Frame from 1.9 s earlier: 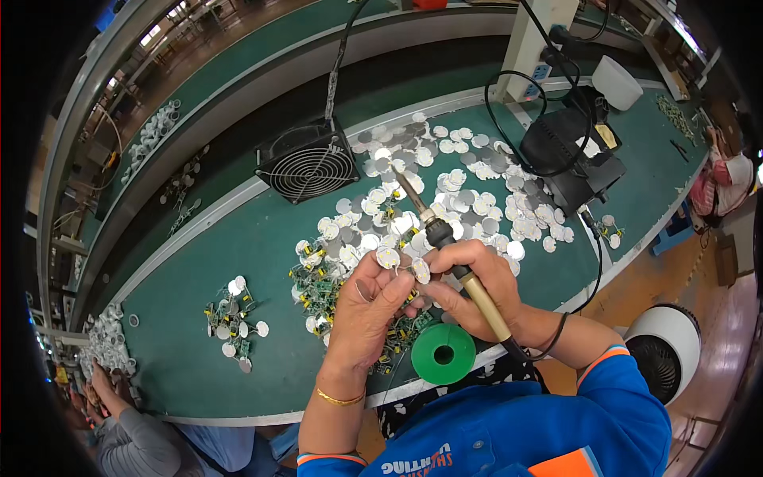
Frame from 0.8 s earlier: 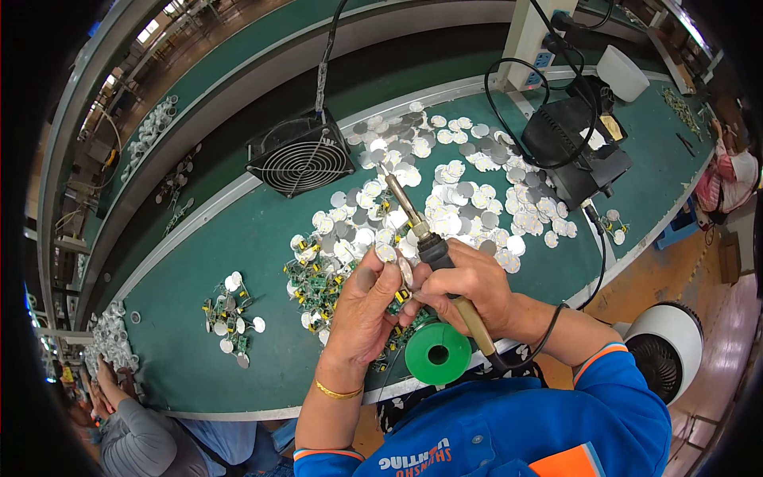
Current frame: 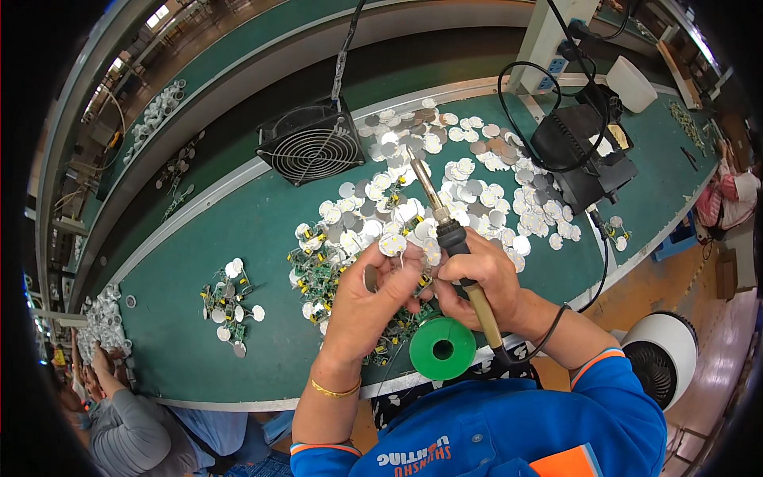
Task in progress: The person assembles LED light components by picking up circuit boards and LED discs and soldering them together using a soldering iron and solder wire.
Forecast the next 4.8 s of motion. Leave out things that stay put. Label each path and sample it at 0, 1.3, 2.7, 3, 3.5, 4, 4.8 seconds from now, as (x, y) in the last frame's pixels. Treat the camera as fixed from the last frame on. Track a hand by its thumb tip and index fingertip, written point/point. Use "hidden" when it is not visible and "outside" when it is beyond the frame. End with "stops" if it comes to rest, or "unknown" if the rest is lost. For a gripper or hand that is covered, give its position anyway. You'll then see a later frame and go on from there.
soldering iron with tan handle: (460, 256) (477, 249) (477, 240) (472, 243) (470, 242) (469, 243) (551, 349)
bunch of LED discs wired to circuit boards: (398, 260) (401, 264) (414, 270) (413, 271) (414, 275) (413, 276) (427, 303)
left hand: (393, 251)/(413, 246) (416, 265)/(419, 260) (430, 281)/(430, 275) (427, 283)/(426, 281) (426, 282)/(420, 277) (423, 283)/(418, 279) (435, 311)/(435, 307)
right hand: (435, 271)/(444, 266) (439, 277)/(459, 261) (444, 265)/(461, 243) (442, 267)/(457, 244) (444, 266)/(453, 244) (444, 266)/(453, 244) (570, 396)/(544, 352)

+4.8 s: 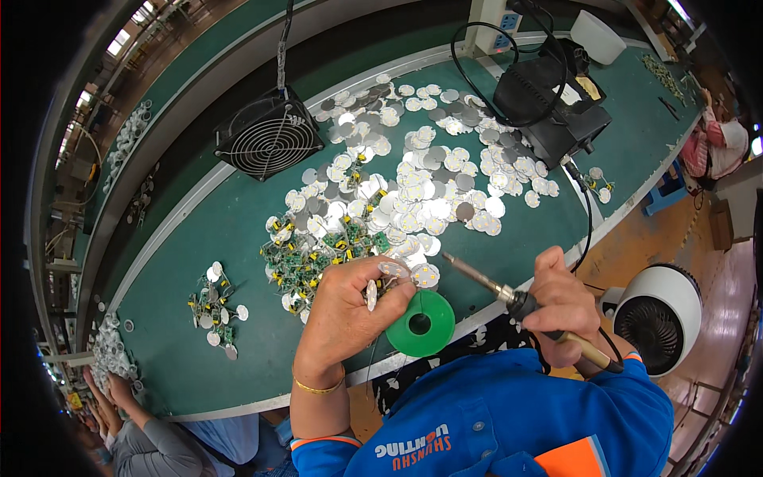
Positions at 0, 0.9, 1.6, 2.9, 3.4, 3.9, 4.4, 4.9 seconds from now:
soldering iron with tan handle: (534, 312) (516, 332) (522, 330) (420, 226) (433, 218) (443, 215) (432, 200) (426, 204)
small green circuit board with white LED disc: hidden hidden hidden hidden hidden (391, 247) (389, 230) (389, 238)
left hand: (407, 285)/(408, 281) (410, 294)/(410, 285) (409, 289)/(408, 283) (357, 313)/(354, 297) (365, 296)/(358, 284) (362, 244)/(360, 246) (380, 236)/(378, 229) (378, 242)/(375, 234)
right hand: (563, 362)/(528, 316) (550, 369)/(509, 339) (557, 356)/(518, 337) (415, 250)/(406, 233) (421, 235)/(421, 221) (422, 234)/(427, 218) (407, 230)/(413, 206) (409, 235)/(409, 207)

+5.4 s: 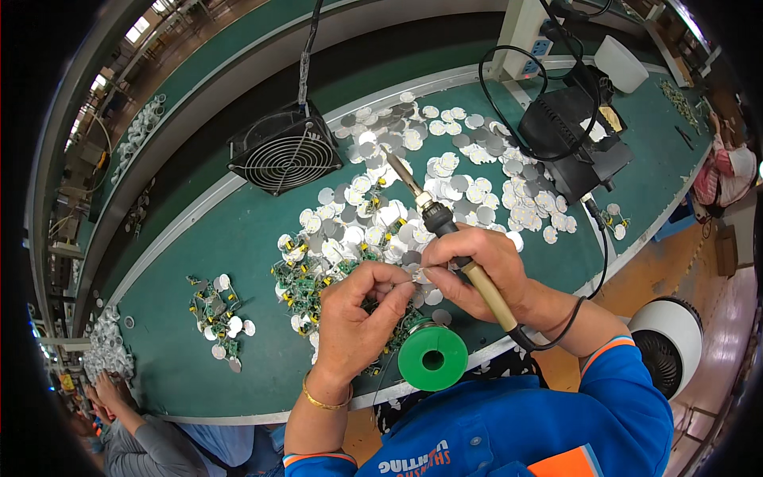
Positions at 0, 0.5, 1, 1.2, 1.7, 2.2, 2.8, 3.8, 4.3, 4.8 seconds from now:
soldering iron with tan handle: (454, 248) (445, 254) (445, 260) (444, 259) (444, 266) (442, 270) (462, 258) (527, 379) (519, 376) (523, 374)
small green circuit board with white LED disc: (409, 279) (410, 288) (411, 292) (413, 293) (412, 295) (412, 300) (421, 303) (427, 323) (426, 322) (425, 316)
left hand: (409, 288)/(404, 284) (405, 294)/(404, 287) (407, 297)/(407, 290) (406, 298)/(407, 289) (409, 301)/(407, 295) (413, 306)/(410, 298) (420, 312)/(417, 310) (424, 332)/(418, 328) (423, 332)/(419, 327) (423, 326)/(417, 324)
right hand: (429, 274)/(436, 257) (429, 278)/(431, 269) (429, 286)/(431, 278) (434, 289)/(432, 277) (436, 298)/(430, 283) (430, 291)/(425, 284) (436, 286)/(439, 268) (561, 402)/(525, 384) (546, 405)/(514, 381) (551, 407)/(523, 379)

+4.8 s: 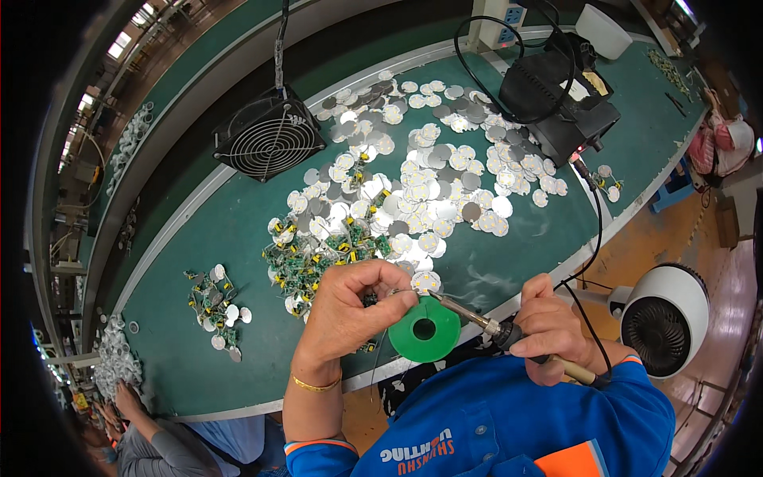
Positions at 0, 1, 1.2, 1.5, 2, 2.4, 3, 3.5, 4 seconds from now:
soldering iron with tan handle: (519, 341) (448, 254) (451, 250) (459, 236) (448, 236) (446, 243) (445, 246) stops
small green circuit board with white LED disc: (414, 286) (404, 273) (406, 269) (405, 261) (404, 261) (404, 258) (404, 260) stops
left hand: (412, 297)/(406, 295) (397, 285)/(399, 285) (397, 277)/(400, 270) (384, 258)/(391, 251) (391, 258)/(395, 257) (399, 262)/(394, 258) (399, 265)/(398, 263) stops
right hand: (552, 375)/(519, 346) (416, 270)/(418, 244) (418, 264)/(421, 239) (423, 251)/(433, 222) (419, 247)/(421, 231) (420, 248)/(422, 232) (419, 252)/(423, 237) (418, 257)/(427, 242) (419, 259)/(428, 245)

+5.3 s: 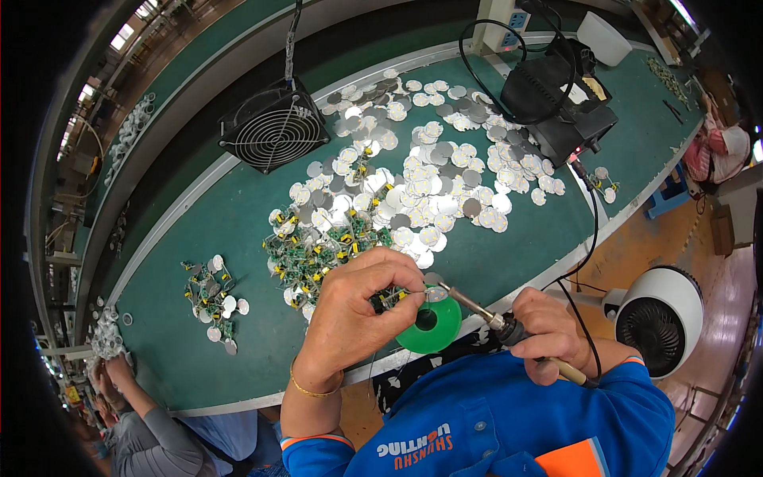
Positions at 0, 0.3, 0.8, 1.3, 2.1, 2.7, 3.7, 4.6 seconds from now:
soldering iron with tan handle: (522, 337) (514, 341) (508, 341) (525, 329) (535, 224) (503, 214) (440, 209) (446, 215)
small green circuit board with white LED disc: (417, 296) (417, 297) (416, 296) (417, 291) (384, 241) (373, 228) (382, 268) (359, 252)
small green circuit board with white LED disc: hidden hidden hidden hidden hidden hidden (420, 219) (409, 230)
left hand: (414, 298)/(416, 289) (413, 300)/(416, 290) (412, 299)/(414, 290) (412, 294)/(412, 287) (379, 245)/(376, 233) (315, 217)/(368, 207) (383, 266)/(388, 253) (392, 252)/(386, 235)
right hand: (545, 381)/(516, 347) (546, 382)/(509, 349) (531, 380)/(503, 349) (546, 354)/(520, 334) (511, 233)/(519, 224) (491, 225)/(490, 209) (420, 227)/(421, 206) (425, 230)/(425, 215)

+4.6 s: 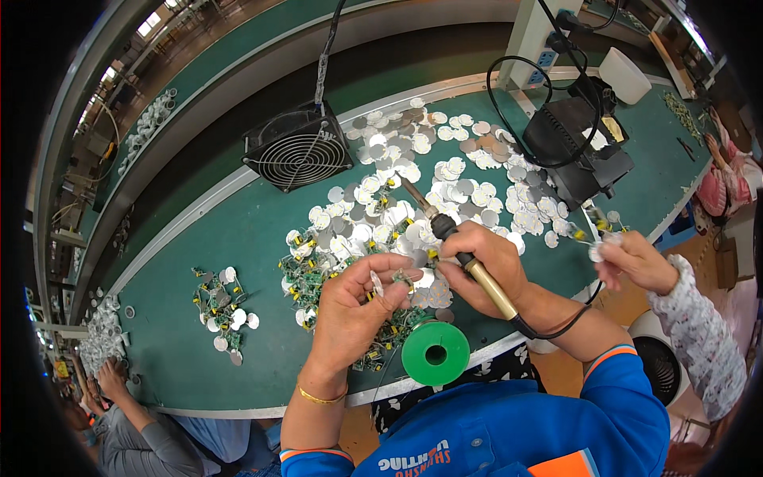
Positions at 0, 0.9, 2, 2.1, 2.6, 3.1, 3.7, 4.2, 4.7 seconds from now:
soldering iron with tan handle: (465, 255) (458, 267) (463, 267) (464, 271) (466, 266) (467, 268) (468, 267) (466, 271) (468, 275)
small green circuit board with white LED disc: (377, 284) (372, 278) (380, 290) (379, 287) (379, 283) (385, 287) (391, 294) stops
small green circuit board with white LED disc: (428, 267) (415, 278) (426, 279) (425, 281) (426, 281) (428, 282) (430, 283) stops
left hand: (409, 287)/(405, 269) (403, 284)/(397, 272) (412, 287)/(405, 287) (410, 285)/(403, 284) (413, 284)/(408, 276) (413, 283)/(409, 277) (416, 284)/(412, 280) stops
right hand: (443, 267)/(445, 255) (434, 284)/(439, 264) (441, 282)/(450, 269) (443, 289)/(452, 276) (441, 281)/(451, 263) (441, 282)/(450, 266) (442, 284)/(453, 268) (440, 287)/(450, 270) (440, 290)/(449, 276)

